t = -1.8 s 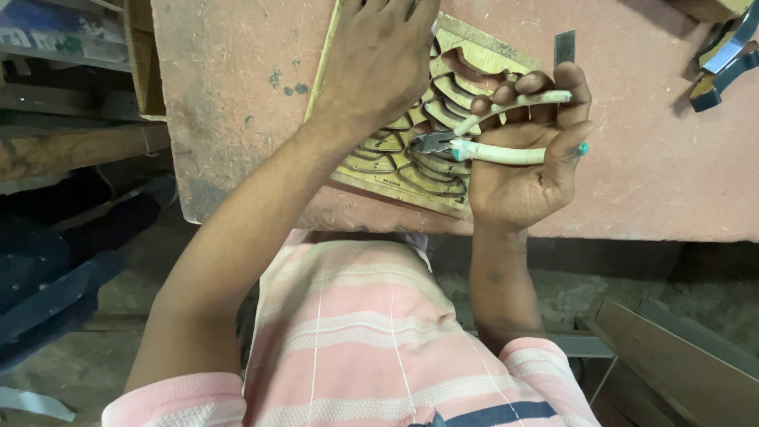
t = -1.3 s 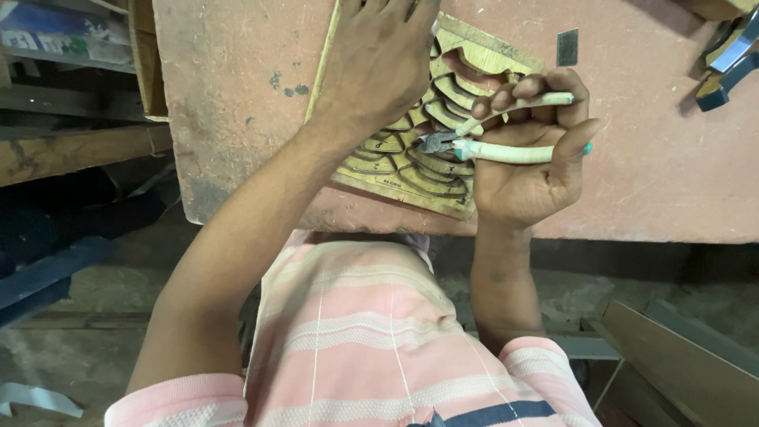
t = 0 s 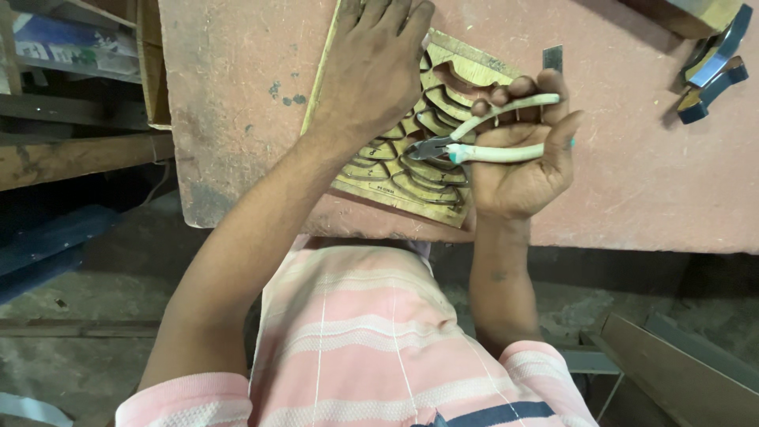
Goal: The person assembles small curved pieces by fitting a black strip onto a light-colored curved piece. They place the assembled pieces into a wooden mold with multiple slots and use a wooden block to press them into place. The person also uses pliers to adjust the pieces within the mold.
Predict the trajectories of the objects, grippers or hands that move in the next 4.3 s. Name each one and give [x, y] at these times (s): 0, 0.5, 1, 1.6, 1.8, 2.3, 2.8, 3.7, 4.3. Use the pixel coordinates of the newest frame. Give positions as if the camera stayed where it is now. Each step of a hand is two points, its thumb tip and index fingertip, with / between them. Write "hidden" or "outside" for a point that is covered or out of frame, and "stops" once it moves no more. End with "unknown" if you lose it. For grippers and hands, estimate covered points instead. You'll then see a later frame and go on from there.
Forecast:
pliers with pale green handles: [486, 136] [512, 141] [589, 193] [570, 177] [572, 178] [572, 177] [558, 167] stops
slotted wooden mold board: [415, 116] [412, 114] [397, 117] [353, 113] [353, 116] [346, 120] [336, 130] [327, 99] [327, 99]
long wooden block: [685, 14] [685, 14] [685, 14] [685, 14] [685, 14] [685, 14] [685, 14] outside outside
left hand: [416, 47]/[423, 3] [411, 52]/[421, 4] [371, 65]/[388, 27] [347, 160]/[354, 140] [349, 165]/[358, 137] [353, 169]/[357, 137] [383, 222]/[379, 159] [399, 209]/[378, 177] [389, 206]/[372, 173]
right hand: [585, 119]/[543, 89] [620, 140]/[599, 95] [629, 178]/[627, 168] [599, 163]/[599, 149] [607, 160]/[605, 148] [603, 157]/[602, 148] [540, 102]/[579, 45] [395, 11]/outside outside

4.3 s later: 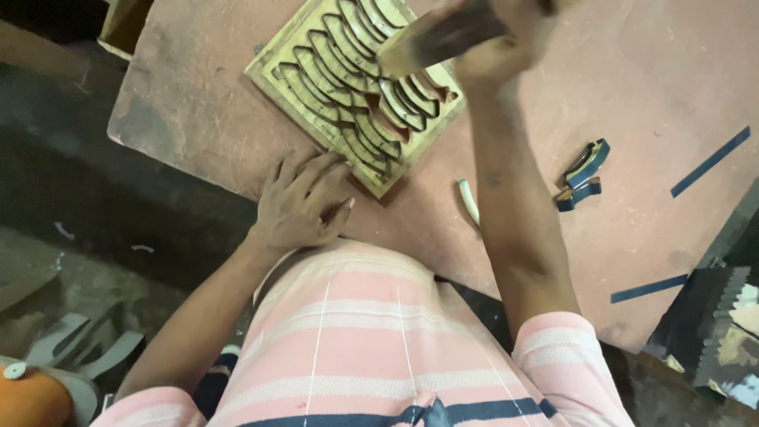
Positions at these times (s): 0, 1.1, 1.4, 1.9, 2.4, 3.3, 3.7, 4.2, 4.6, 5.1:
pliers with pale green handles: [471, 204] [471, 204] [471, 204] [471, 204] [491, 223] [517, 221] stops
slotted wooden mold board: [358, 85] [356, 99] [372, 97] [409, 126] [391, 121] stops
long wooden block: [474, 24] [529, 92] [539, 104] stops
curved black metal strip: [579, 195] [579, 195] [594, 195] [609, 222] [445, 202] [445, 214] [430, 214] [423, 230] [420, 231] [422, 242]
light curved wooden piece: [573, 191] hidden hidden [605, 213] [555, 216] [439, 221] [428, 222] [417, 241] [414, 245] [417, 255]
left hand: [347, 206]/[346, 169] [337, 173]/[334, 128] [337, 109]/[314, 70] [392, 208]/[383, 174] [426, 207]/[441, 189] [414, 222]/[422, 203] [412, 222]/[417, 206] [410, 248]/[411, 223] [406, 237]/[405, 221] [400, 239]/[404, 233]

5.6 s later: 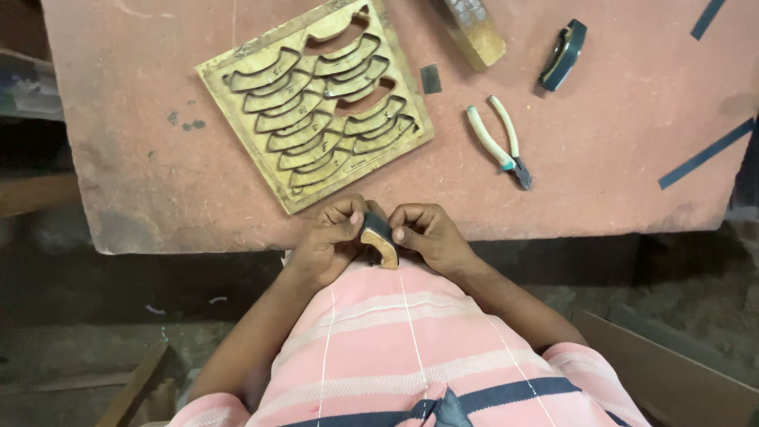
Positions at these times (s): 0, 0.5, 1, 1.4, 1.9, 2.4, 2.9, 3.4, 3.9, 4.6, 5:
curved black metal strip: [378, 230] [384, 221] [342, 213] [330, 208] [334, 210] [329, 206] [368, 206] [360, 105] [355, 99] [355, 89] [360, 96]
light curved wooden piece: [382, 247] [386, 241] [387, 226] [432, 191] stops
curved wooden piece with black strip: [562, 56] [562, 56] [562, 56] [571, 50] [568, 50] [540, 57] stops
left hand: [357, 215]/[358, 225] [360, 200]/[375, 212] [368, 207]/[346, 191] [353, 201]/[328, 195] [356, 205]/[331, 195] [348, 199]/[326, 185] [360, 221]/[362, 188] [335, 134]/[321, 93] [337, 123]/[340, 98] [329, 125]/[333, 107] [342, 130]/[334, 131]
right hand: [393, 232]/[392, 238] [396, 214]/[397, 228] [389, 234]/[388, 213] [538, 88]/[556, 78] [562, 81]/[571, 67] [497, 149]/[510, 130] [393, 229]/[368, 195] [398, 110]/[383, 91] [386, 106]/[365, 90] [380, 97]/[350, 84] [381, 96]/[355, 82]

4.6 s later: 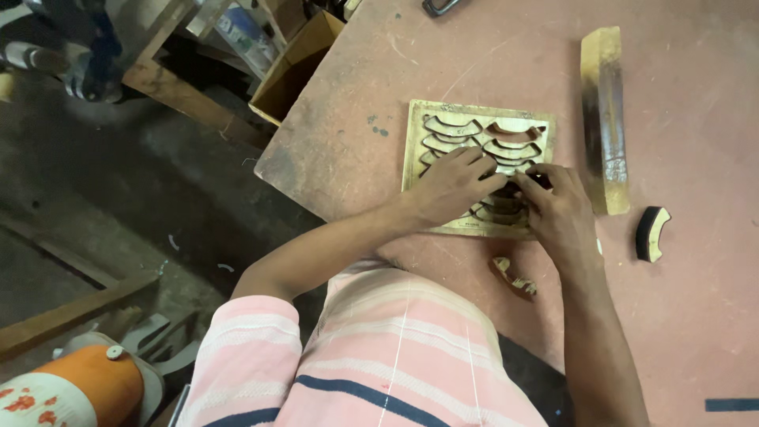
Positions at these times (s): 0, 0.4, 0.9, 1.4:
long wooden block: [605, 121] [605, 121] [617, 110] [604, 214]
left hand: [483, 190]/[494, 181] [484, 198]/[476, 195] [493, 189]/[483, 187] [496, 188]/[487, 183]
right hand: [525, 196]/[515, 175] [525, 196]/[517, 176] [604, 169]/[641, 164] [609, 259]/[589, 221]

